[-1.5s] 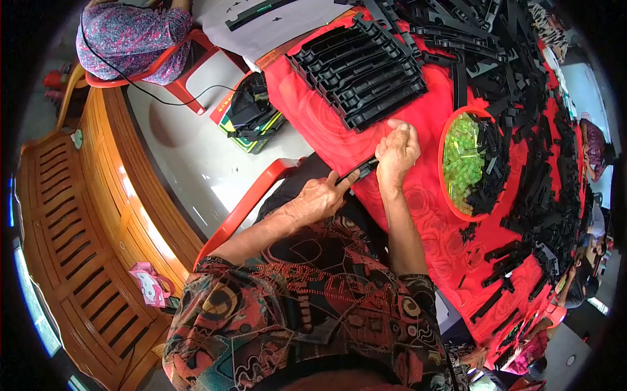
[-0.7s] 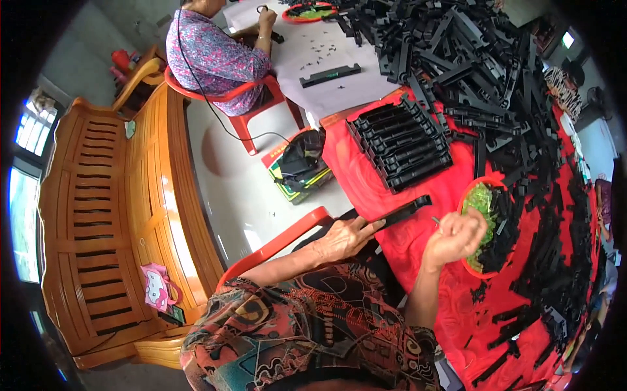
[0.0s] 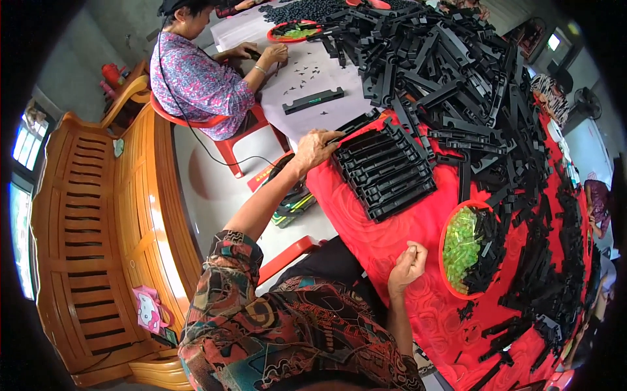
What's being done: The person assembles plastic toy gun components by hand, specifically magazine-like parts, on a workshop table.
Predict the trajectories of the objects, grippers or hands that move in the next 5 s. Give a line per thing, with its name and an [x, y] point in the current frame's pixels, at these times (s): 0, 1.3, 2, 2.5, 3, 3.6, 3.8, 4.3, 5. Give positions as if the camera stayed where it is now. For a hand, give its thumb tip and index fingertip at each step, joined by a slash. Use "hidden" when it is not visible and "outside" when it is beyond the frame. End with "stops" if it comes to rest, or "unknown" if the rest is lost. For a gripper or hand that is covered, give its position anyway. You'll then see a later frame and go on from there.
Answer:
long black plastic magazine part: [353, 125] [361, 135] stops
long black plastic magazine part: hidden hidden hidden hidden hidden [448, 120] [439, 147] [396, 243] [406, 238]
small metal rod tool: hidden hidden hidden [409, 223] [407, 225] [410, 222] [412, 223] [411, 237] [410, 260]
left hand: [335, 143]/[341, 133] [357, 150]/[348, 137] [354, 147]/[343, 132] [430, 164]/[431, 161] [425, 164]/[430, 158] [471, 111]/[457, 106] [484, 129]/[472, 117] [359, 299]/[369, 293] [376, 253]/[378, 255]
right hand: [414, 247]/[408, 244] [400, 198]/[412, 203] [403, 199]/[416, 202] [402, 218]/[404, 212] [400, 219]/[402, 212] [402, 217]/[404, 210] [404, 218]/[407, 212] [415, 226]/[400, 225] [433, 226]/[429, 230]

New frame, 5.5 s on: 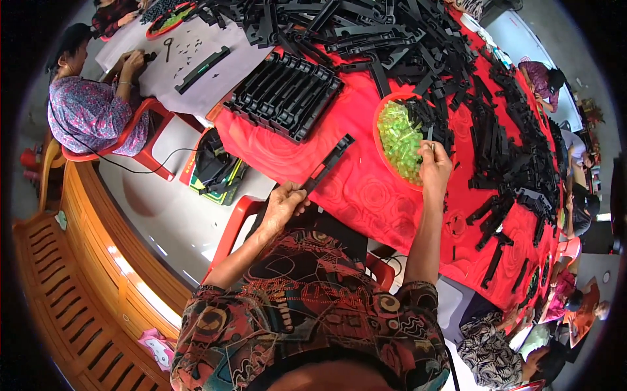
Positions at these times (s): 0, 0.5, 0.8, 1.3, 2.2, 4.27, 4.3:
small translucent green tube: hidden hidden hidden hidden [401, 139] [318, 173] [318, 172]
left hand: [303, 191]/[305, 192] [304, 186]/[308, 184] [303, 186]/[307, 186] [302, 186]/[305, 187] [305, 184]/[307, 184] [309, 206]/[312, 178] [309, 206]/[312, 178]
right hand: [425, 146]/[420, 144] [433, 157]/[429, 155] [451, 164]/[449, 162] [437, 138]/[430, 137] [397, 139]/[401, 138] [360, 150]/[343, 146] [365, 148]/[344, 144]

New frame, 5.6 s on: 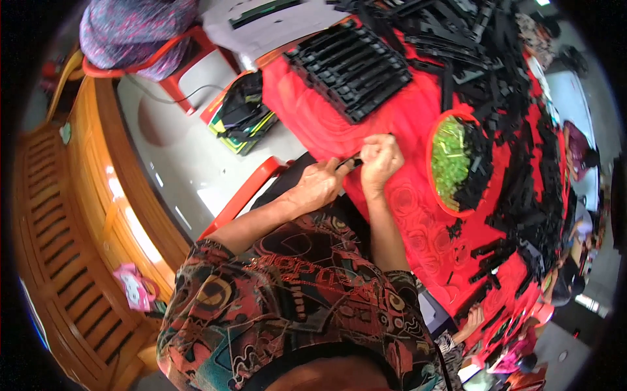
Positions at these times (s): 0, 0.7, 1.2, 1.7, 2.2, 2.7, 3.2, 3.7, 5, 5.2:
long black plastic magazine part: [359, 157] [368, 149] [370, 151] [374, 151] [372, 152] [372, 152] [372, 152] [367, 153] stops
small metal rod tool: [359, 162] [449, 175] hidden hidden hidden hidden [379, 202] hidden hidden hidden
small black plastic clip: hidden hidden hidden hidden hidden [367, 170] [365, 173] [362, 157] hidden hidden
left hand: [337, 183]/[350, 162] [343, 174]/[354, 154] [346, 175]/[348, 146] [355, 179]/[359, 161] [359, 171]/[359, 182] [354, 175]/[355, 175] [349, 182]/[348, 178] [336, 191]/[345, 165] [330, 180]/[344, 162] [331, 180]/[348, 160]
right hand: [388, 138]/[369, 141] [437, 157]/[440, 155] [429, 154]/[432, 149] [431, 155]/[436, 152] [376, 183]/[373, 175] [385, 171]/[391, 164] [376, 170]/[380, 164] [367, 153]/[370, 151] stops

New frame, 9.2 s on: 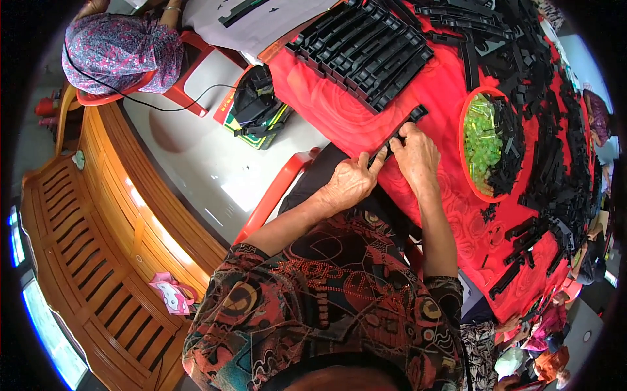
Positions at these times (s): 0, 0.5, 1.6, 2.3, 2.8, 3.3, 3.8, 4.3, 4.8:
small metal rod tool: hidden hidden hidden hidden hidden [433, 153] [401, 136] [396, 135] [395, 133]
right hand: [395, 139]/[406, 134] [392, 142]/[405, 135] [395, 139]/[406, 130] [395, 133]/[402, 132] [395, 132]/[404, 130] [434, 110]/[423, 114] [435, 109]/[425, 100] [424, 104]/[414, 96] [421, 102]/[412, 97]

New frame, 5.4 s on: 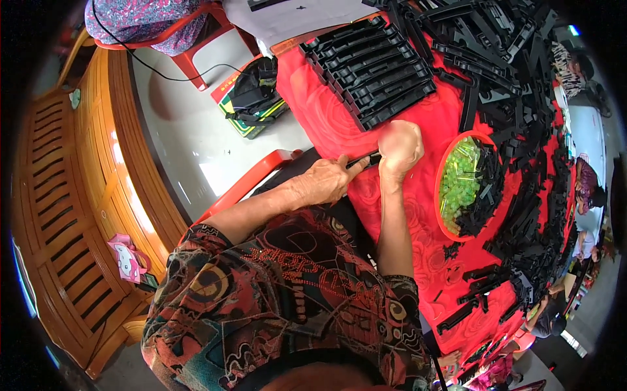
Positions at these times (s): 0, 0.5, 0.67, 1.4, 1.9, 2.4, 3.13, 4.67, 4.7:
long black plastic magazine part: [373, 158] [372, 168] [376, 156] [333, 23] [332, 27] [336, 28] [346, 26] [331, 24] [331, 24]
small metal rod tool: [375, 154] [410, 184] [404, 182] [382, 174] [381, 173] [382, 173] hidden [459, 248] [460, 252]
left hand: [343, 184]/[367, 158] [345, 185]/[360, 169] [341, 176]/[358, 159] [322, 32]/[323, 26] [328, 31]/[331, 29] [343, 41]/[331, 30] [344, 40]/[333, 28] [365, 197]/[385, 182] [365, 197]/[385, 182]
right hand: [403, 131]/[395, 123] [432, 169]/[430, 160] [419, 171]/[419, 166] [381, 163]/[390, 161] [382, 164]/[389, 160] [383, 164]/[388, 160] [378, 124]/[383, 119] [458, 238]/[460, 238] [460, 242]/[461, 241]

